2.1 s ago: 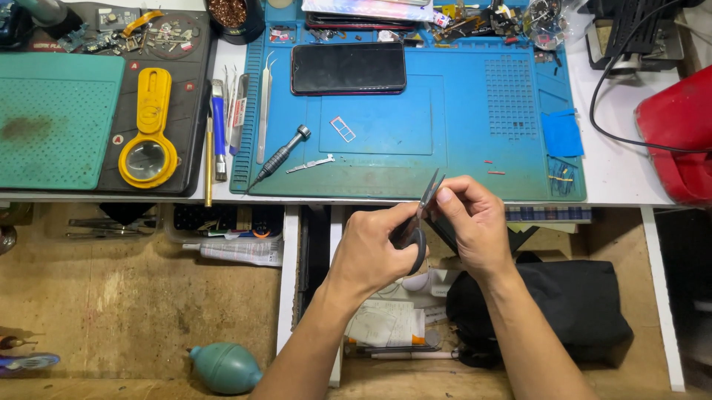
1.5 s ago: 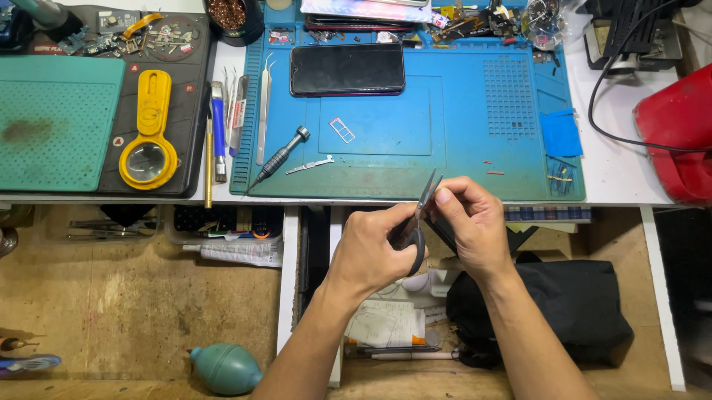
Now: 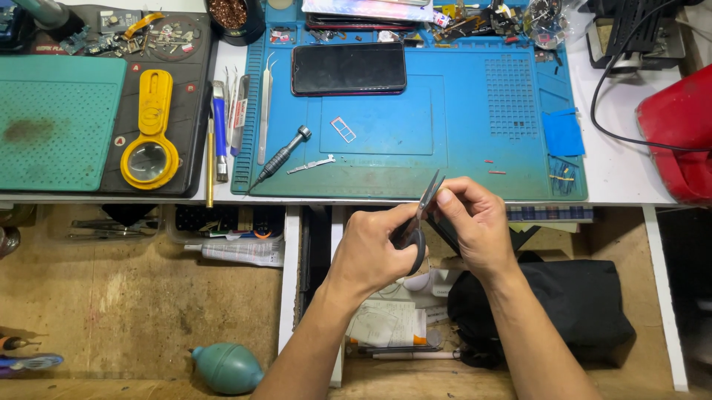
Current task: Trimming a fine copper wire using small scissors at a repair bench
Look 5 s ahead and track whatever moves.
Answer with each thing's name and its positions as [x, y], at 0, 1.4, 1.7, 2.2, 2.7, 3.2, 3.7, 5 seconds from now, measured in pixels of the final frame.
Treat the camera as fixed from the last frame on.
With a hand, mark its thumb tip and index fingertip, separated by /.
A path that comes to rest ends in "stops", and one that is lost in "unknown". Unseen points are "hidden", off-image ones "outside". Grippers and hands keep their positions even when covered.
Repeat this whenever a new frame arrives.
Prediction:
small black-handled scissors: [419, 216] [422, 216] [421, 216] [368, 185] [365, 181] [354, 183] [363, 182] [409, 210]
short thin dark wire: [433, 200] [436, 199] [436, 199] [414, 202] [405, 204] [398, 212] [406, 205] [412, 192]
left hand: [415, 240]/[427, 226] [411, 245]/[435, 213] [411, 241]/[436, 209] [404, 201]/[388, 174] [400, 197]/[384, 174] [388, 191]/[372, 172] [398, 197]/[382, 177] [413, 228]/[410, 222]
right hand: [434, 191]/[427, 195] [441, 189]/[435, 198] [440, 189]/[434, 200] [427, 196]/[422, 212] [409, 201]/[406, 201] [412, 210]/[432, 185] [406, 208]/[410, 202] [427, 182]/[434, 195]

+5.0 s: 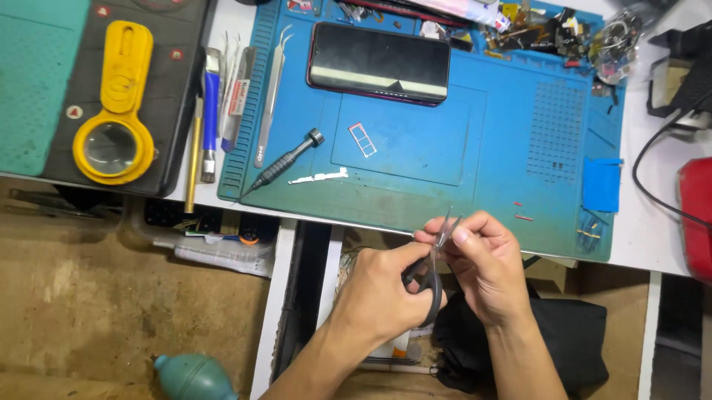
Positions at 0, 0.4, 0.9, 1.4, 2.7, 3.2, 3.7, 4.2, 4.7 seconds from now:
left hand: [435, 289]/[433, 279] [424, 280]/[433, 262] [423, 280]/[427, 273] [419, 283]/[423, 279] [419, 286]/[421, 282] [410, 288]/[412, 285] stops

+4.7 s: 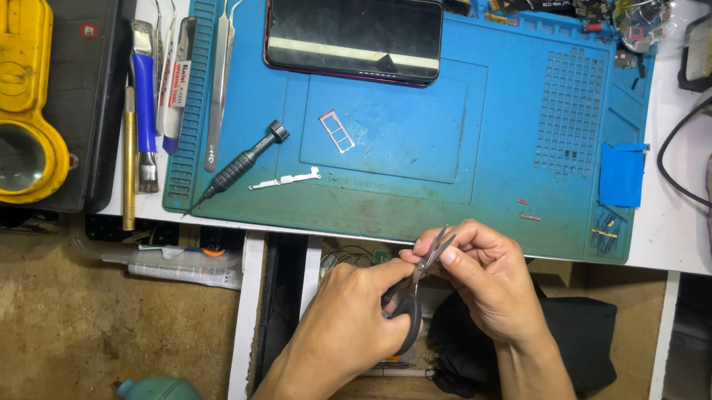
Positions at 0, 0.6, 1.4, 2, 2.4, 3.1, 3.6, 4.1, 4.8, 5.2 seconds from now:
small black-handled scissors: [416, 283] [416, 282] [415, 282] [414, 282] [389, 267] [389, 283] [385, 266] [373, 262] [366, 259] [368, 249]
short thin dark wire: [427, 251] [428, 248] [429, 249] [430, 249] [422, 251] [415, 286] [416, 269] [408, 262] [405, 258] [407, 247]
left hand: [396, 307]/[405, 302] [395, 307]/[406, 299] [395, 306]/[406, 296] [391, 304]/[407, 295] [416, 288]/[383, 244] [412, 300]/[365, 206] [419, 284]/[354, 180] [408, 269]/[348, 206] [399, 258]/[340, 209] [390, 259]/[329, 196]
right hand: [445, 254]/[448, 260] [450, 249]/[446, 254] [449, 251]/[447, 255] [447, 250]/[450, 255] [451, 258]/[449, 268] [414, 278]/[399, 279] [427, 270]/[416, 287] [490, 226]/[477, 204] [513, 154]/[520, 182] [502, 178]/[467, 151]

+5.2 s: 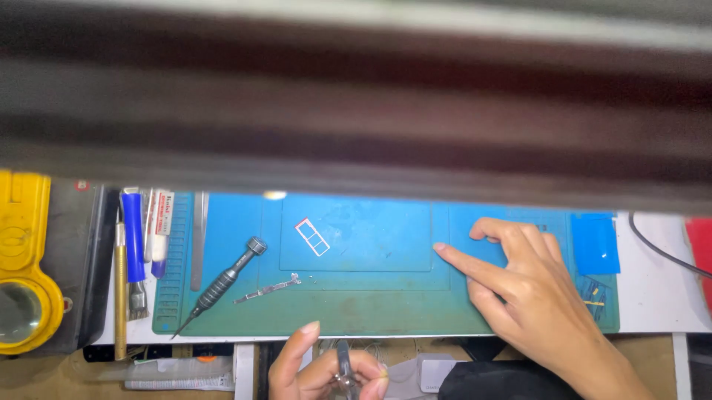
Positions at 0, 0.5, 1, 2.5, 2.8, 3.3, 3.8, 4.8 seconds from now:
small black-handled scissors: [346, 377] [346, 382] [341, 384] [376, 385] [372, 377] [380, 379] [353, 383] [374, 394]
short thin dark wire: [385, 370] [383, 372] [386, 377] hidden hidden hidden hidden outside
left hand: [369, 384]/[306, 322] [381, 380]/[312, 323] [379, 381]/[306, 320] [400, 399]/[369, 333] [404, 394]/[367, 329] [402, 397]/[373, 330] [380, 393]/[342, 332] outside/[362, 344]
right hand: [476, 272]/[437, 251] [448, 277]/[403, 239] [463, 305]/[428, 281] [430, 262]/[426, 272] [563, 292]/[577, 307] [347, 190]/[334, 122] [378, 233]/[363, 192] outside

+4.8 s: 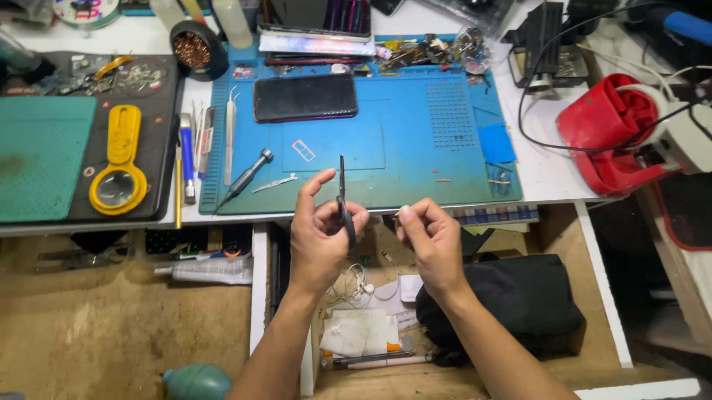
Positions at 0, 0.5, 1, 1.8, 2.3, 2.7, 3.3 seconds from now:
small black-handled scissors: [344, 202] [358, 216] [356, 212] [343, 203] [352, 208] [343, 204] [356, 210]
left hand: [366, 215]/[334, 171] [379, 229]/[333, 167] [378, 228]/[332, 165] [367, 217]/[323, 164] [376, 225]/[327, 163] [368, 220]/[322, 165] [380, 226]/[337, 170]
right hand: [404, 207]/[401, 225] [396, 213]/[393, 233] [399, 211]/[380, 233] [396, 219]/[389, 229] [392, 220]/[387, 232] [398, 220]/[380, 224] [391, 223]/[392, 218]

